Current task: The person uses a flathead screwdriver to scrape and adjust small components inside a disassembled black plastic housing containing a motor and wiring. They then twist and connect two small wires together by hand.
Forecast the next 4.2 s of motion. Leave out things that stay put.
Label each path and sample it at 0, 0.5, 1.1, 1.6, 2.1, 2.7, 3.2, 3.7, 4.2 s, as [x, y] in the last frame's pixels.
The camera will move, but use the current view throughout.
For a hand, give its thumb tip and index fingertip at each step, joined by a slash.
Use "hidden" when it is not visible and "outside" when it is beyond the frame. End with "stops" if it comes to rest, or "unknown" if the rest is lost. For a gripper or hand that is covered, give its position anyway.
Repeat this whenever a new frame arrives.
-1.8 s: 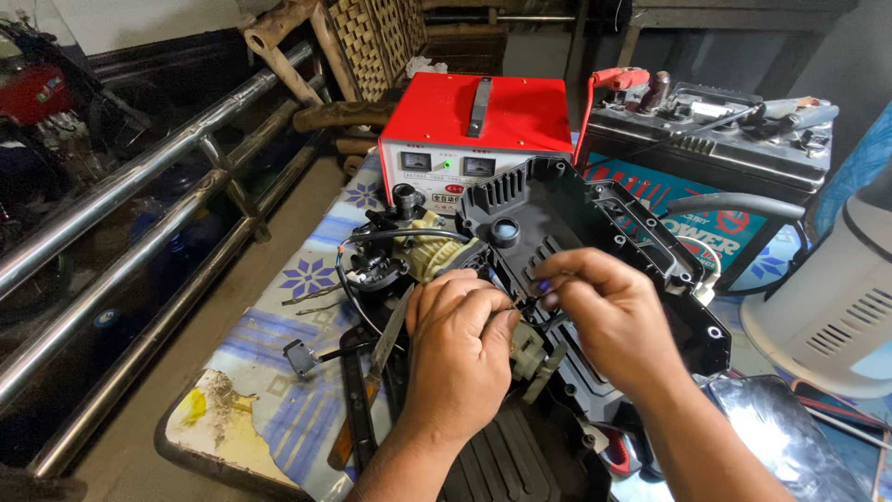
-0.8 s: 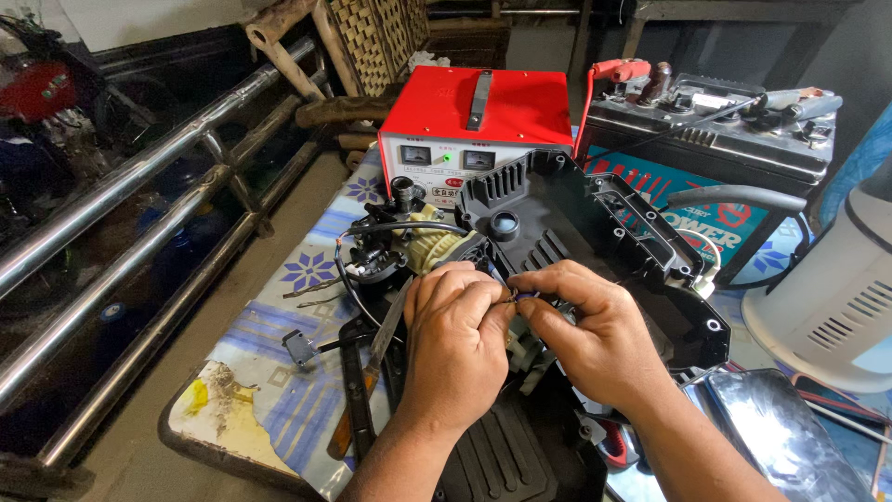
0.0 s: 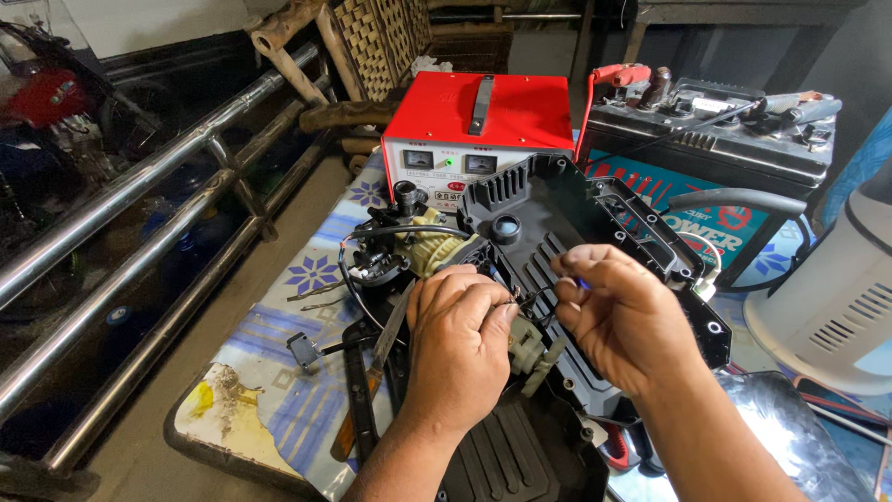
right hand: [586, 266]/[582, 263] [530, 300]/[522, 283] [527, 303]/[518, 291] [530, 293]/[520, 291] [524, 304]/[522, 288] [527, 302]/[520, 298] [522, 310]/[522, 294] [525, 303]/[517, 290] [524, 302]/[515, 293]

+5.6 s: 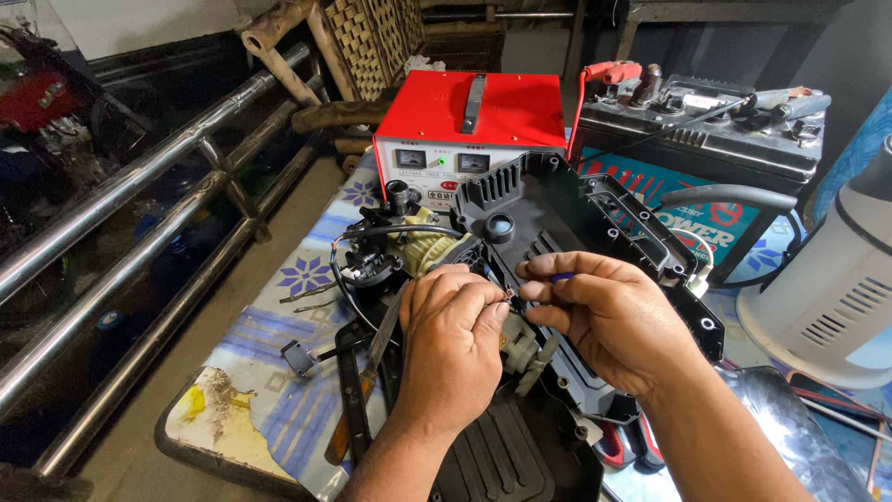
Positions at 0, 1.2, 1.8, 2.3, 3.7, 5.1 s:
small blue wire connector: [562, 278] [512, 292] [508, 287] [513, 283] [507, 287] [503, 288]
left hand: [503, 306]/[501, 299] [503, 307]/[501, 298] [504, 307]/[499, 303] [505, 309]/[498, 301] [493, 300]/[496, 294] [480, 294]/[485, 292]
right hand: [558, 278]/[536, 267] [528, 281]/[523, 280] [519, 288]/[519, 284] [521, 287]/[515, 274] [521, 290]/[517, 278] [517, 296]/[512, 289]

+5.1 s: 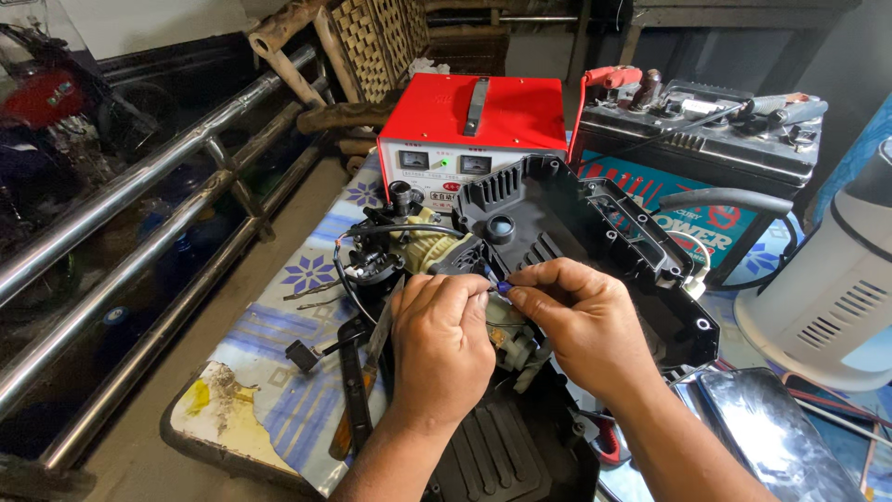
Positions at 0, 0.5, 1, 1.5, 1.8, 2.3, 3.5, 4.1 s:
left hand: [481, 293]/[485, 290] [486, 293]/[493, 291] [493, 294]/[495, 293] [493, 292]/[491, 282] [492, 289]/[495, 283] [493, 300]/[487, 308] [498, 293]/[498, 290] [493, 291]/[493, 288]
right hand: [517, 295]/[513, 288] [516, 300]/[516, 292] [516, 295]/[516, 295] [522, 286]/[519, 282] [520, 289]/[512, 277] [519, 296]/[517, 288] [529, 272]/[520, 292] [518, 297]/[517, 284]

